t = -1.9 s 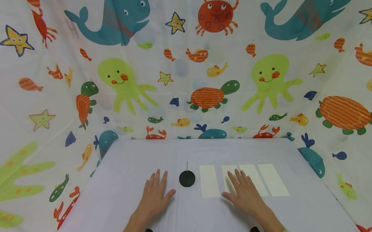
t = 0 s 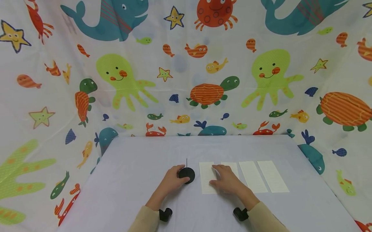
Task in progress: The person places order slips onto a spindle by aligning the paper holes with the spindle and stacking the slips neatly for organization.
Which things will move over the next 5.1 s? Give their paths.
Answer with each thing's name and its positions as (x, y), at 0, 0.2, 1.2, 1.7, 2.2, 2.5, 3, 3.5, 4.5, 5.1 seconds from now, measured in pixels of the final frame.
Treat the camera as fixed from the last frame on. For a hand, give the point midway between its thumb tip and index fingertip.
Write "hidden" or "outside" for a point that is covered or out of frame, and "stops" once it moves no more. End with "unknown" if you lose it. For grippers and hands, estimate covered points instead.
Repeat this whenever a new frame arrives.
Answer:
white paper order slip: (208, 178) (208, 178) (208, 178) (207, 179) (206, 180) (207, 182) (207, 177) (206, 173) (203, 167) (200, 166)
right hand: (209, 175) (209, 178) (208, 180) (208, 183) (207, 182) (207, 180) (208, 177) (206, 172) (204, 167) (202, 165)

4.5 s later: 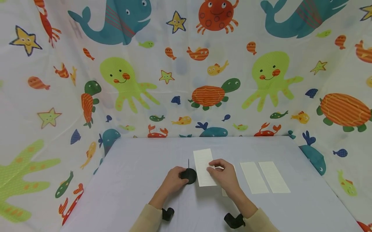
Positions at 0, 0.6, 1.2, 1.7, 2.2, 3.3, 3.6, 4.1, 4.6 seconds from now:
white paper order slip: (205, 168) (202, 166) (200, 167) (197, 168) stops
left hand: (183, 176) (181, 175) (179, 162) (183, 153) stops
right hand: (205, 167) (203, 166) (200, 167) (197, 168) stops

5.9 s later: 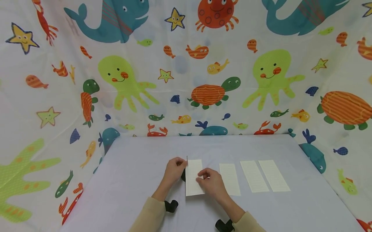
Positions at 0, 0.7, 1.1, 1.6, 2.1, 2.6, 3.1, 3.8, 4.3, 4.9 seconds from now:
white paper order slip: (195, 177) (194, 182) stops
left hand: (184, 163) (183, 169) (183, 170) (182, 172) (186, 175) stops
right hand: (194, 179) (194, 186) (196, 188) (195, 190) (196, 189) (197, 191) (200, 192) (208, 190) (217, 186) (228, 180)

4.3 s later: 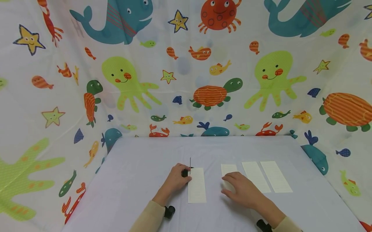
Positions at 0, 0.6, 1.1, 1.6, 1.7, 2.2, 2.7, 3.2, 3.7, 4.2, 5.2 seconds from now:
white paper order slip: (229, 171) (229, 171) (229, 171) (229, 171) (229, 171) (231, 181) (230, 182) (228, 183) (228, 183) (226, 181) (215, 181)
right hand: (219, 186) (230, 181) (232, 179) (232, 182) (232, 182) (232, 183) (231, 184) (230, 181) (227, 180) (225, 179) (217, 179)

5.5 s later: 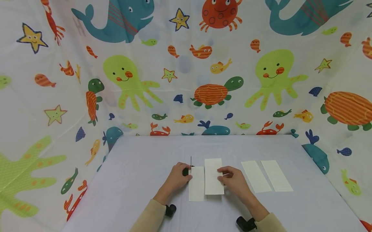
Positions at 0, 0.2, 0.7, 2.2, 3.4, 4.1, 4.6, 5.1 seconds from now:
white paper order slip: (214, 177) (212, 175) (209, 173) (202, 168) (197, 167) (198, 168) (198, 168) (198, 173)
left hand: (188, 173) (188, 173) (188, 173) (183, 156) (186, 152) (186, 153) (186, 154) (186, 160)
right hand: (215, 176) (213, 174) (210, 171) (203, 165) (199, 165) (199, 166) (198, 167) (199, 171)

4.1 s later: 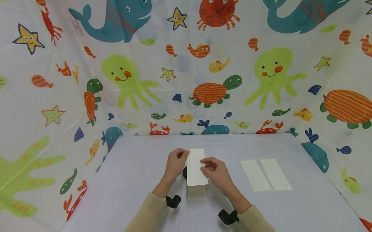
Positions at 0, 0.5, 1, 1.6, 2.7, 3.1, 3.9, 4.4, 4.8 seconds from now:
white paper order slip: (196, 167) (196, 168) (197, 172) (197, 177) (197, 183) stops
left hand: (185, 153) (185, 153) (185, 159) (185, 164) (185, 169) (185, 169) (187, 173) stops
right hand: (198, 165) (197, 166) (198, 171) (198, 177) (199, 184) (199, 184) (199, 184) (200, 186) (202, 187)

